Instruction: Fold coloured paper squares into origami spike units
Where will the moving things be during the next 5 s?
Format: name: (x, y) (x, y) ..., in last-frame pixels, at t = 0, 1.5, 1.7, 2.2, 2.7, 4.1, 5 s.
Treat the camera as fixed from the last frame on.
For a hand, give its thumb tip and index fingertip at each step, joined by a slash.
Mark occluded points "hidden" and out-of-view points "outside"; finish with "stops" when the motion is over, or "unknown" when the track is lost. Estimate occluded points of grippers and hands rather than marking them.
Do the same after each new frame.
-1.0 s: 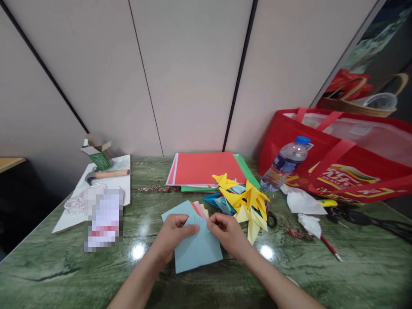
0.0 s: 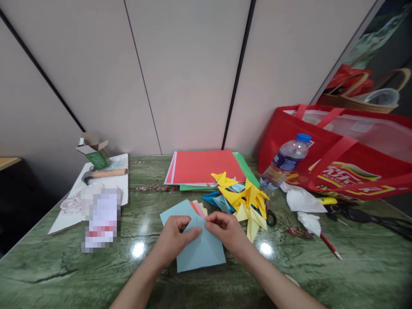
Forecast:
light blue origami paper square: (200, 244) (209, 262) (209, 262) (195, 242) (196, 237) (200, 238) (202, 228)
left hand: (202, 228)/(184, 234) (212, 243)/(199, 248) (214, 244)/(201, 250) (199, 224)/(192, 231) (197, 220)/(194, 224) (197, 216)/(197, 223) (195, 219)/(194, 217)
right hand: (204, 225)/(206, 227) (206, 228)/(206, 230) (206, 226)/(206, 229) (208, 222)/(210, 227) (210, 223)/(206, 214) (206, 227)/(203, 219) (211, 219)/(210, 218)

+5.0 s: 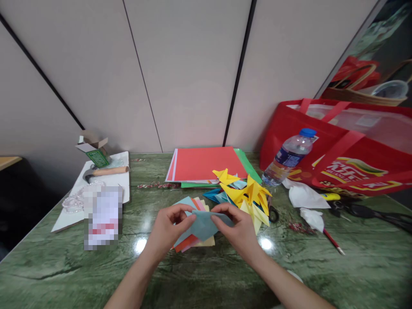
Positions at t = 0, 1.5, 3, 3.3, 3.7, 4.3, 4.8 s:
light blue origami paper square: (204, 225) (209, 203) (214, 198) stops
left hand: (197, 216)/(196, 213) (198, 219)/(203, 215) (200, 217)/(200, 214) (201, 216)/(199, 215) (202, 216)/(199, 215) (202, 214)/(200, 215) (206, 219)/(202, 207)
right hand: (213, 216)/(212, 215) (210, 222)/(214, 219) (214, 213)/(217, 217) stops

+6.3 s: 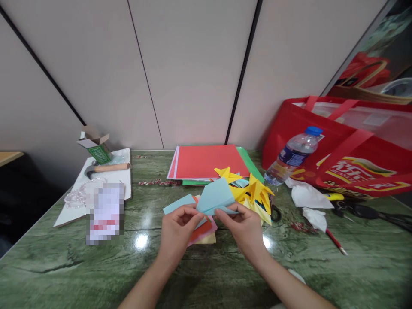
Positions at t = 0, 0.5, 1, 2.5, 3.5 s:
left hand: (205, 214)/(203, 217) (205, 216)/(203, 218) (205, 215)/(203, 212) (208, 216)/(203, 204) (207, 215)/(205, 212)
right hand: (216, 211)/(222, 217) (216, 211)/(225, 217) (217, 210)/(224, 215) (218, 209)/(230, 204) (213, 216)/(224, 196)

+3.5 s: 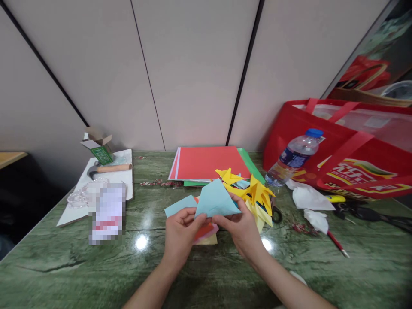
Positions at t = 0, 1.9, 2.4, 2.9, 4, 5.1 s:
light blue origami paper square: (216, 201) (203, 201) (208, 207) (196, 189) (213, 190) (209, 189)
left hand: (209, 215)/(207, 213) (197, 208)/(193, 204) (196, 210)/(193, 204) (187, 201)/(181, 202) (196, 207)/(197, 204) (189, 209)/(190, 207)

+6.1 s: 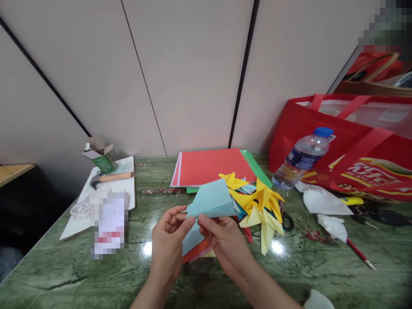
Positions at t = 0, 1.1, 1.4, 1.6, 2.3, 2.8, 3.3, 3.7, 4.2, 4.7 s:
light blue origami paper square: (212, 201) (208, 234) (208, 231) (206, 230) (204, 231) (201, 235) (200, 236) (200, 239) (202, 241) (201, 243)
left hand: (195, 218)/(187, 208) (203, 226)/(197, 237) (206, 225)/(200, 231) (205, 223)/(200, 233) (200, 218)/(201, 211) (201, 220)/(204, 216) (201, 220)/(204, 219) (203, 223)/(207, 221) stops
right hand: (202, 215)/(203, 213) (212, 222)/(210, 207) (212, 222)/(207, 217) (211, 220)/(207, 213) (211, 220)/(204, 210) (210, 224)/(200, 216) (203, 231)/(204, 225) (204, 232)/(206, 227) stops

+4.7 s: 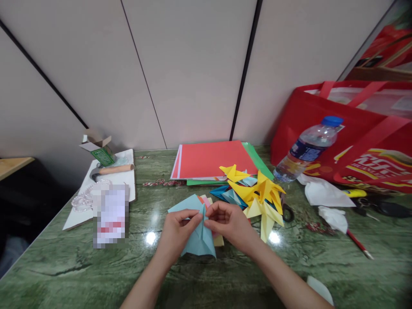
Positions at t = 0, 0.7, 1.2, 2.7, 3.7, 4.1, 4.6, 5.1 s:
light blue origami paper square: (200, 233) (202, 233) (202, 234) (205, 233) (206, 235) (207, 243) (208, 246) (205, 242)
left hand: (205, 216)/(208, 214) (206, 220)/(210, 211) (205, 223)/(210, 216) (208, 232)/(207, 207) (208, 235)/(205, 203) (212, 240)/(207, 205) (215, 243)/(210, 210) (210, 239)/(205, 209)
right hand: (203, 224)/(207, 219) (205, 226)/(206, 215) (205, 229)/(205, 215) (206, 215)/(206, 211) (206, 214)/(205, 217) (205, 213)/(211, 223) (207, 208)/(212, 220) (204, 221)/(205, 217)

